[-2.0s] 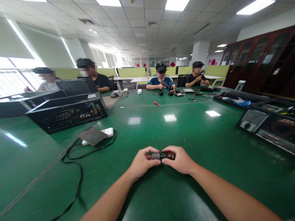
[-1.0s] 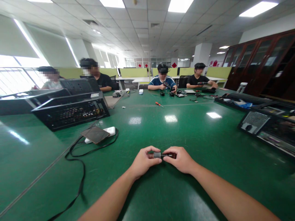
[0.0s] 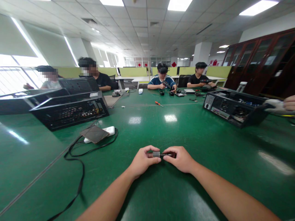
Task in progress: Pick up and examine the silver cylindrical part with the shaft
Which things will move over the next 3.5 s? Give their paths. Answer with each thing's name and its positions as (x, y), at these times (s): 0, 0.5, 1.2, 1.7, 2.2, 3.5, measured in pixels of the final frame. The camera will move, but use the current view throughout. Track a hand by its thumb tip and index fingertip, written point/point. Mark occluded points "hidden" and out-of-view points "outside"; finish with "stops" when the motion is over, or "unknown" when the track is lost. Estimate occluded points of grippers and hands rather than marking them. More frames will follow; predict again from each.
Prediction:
right hand: (165, 158)/(162, 156) (165, 157)/(162, 155) (166, 157)/(163, 155) (166, 156)/(164, 155) (167, 155)/(165, 154) (171, 154)/(169, 154)

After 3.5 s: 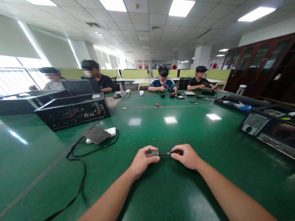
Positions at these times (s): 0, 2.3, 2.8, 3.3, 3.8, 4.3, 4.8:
silver cylindrical part with shaft: (159, 153) hidden hidden (104, 218) (162, 155) stops

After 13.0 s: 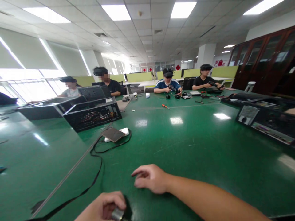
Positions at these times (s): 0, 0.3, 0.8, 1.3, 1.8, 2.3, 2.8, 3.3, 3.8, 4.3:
silver cylindrical part with shaft: (118, 215) (168, 155) (167, 152) (168, 153) (168, 153) (168, 153) (168, 153) (167, 152) (166, 150) (165, 149)
left hand: outside/(121, 210) (171, 161)/(168, 153) (170, 157)/(168, 151) (171, 158)/(169, 151) (171, 158)/(169, 151) (170, 157)/(169, 151) (170, 157)/(169, 150) (169, 156)/(168, 150) (167, 153)/(166, 147) (167, 152)/(165, 146)
right hand: (133, 186)/(132, 176) (182, 144)/(174, 147) (174, 157)/(170, 150) (172, 156)/(170, 157) (172, 155)/(171, 157) (173, 156)/(172, 156) (174, 155)/(172, 156) (174, 154)/(173, 155) (176, 152)/(174, 154) (176, 152)/(174, 154)

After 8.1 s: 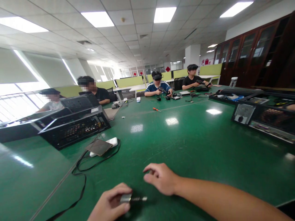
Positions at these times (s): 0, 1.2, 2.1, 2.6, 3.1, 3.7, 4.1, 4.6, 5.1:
right hand: (143, 180)/(142, 173) (168, 162)/(168, 165) (170, 162)/(169, 163) (170, 161)/(170, 162) (171, 161)/(171, 162) (172, 162)/(172, 163) stops

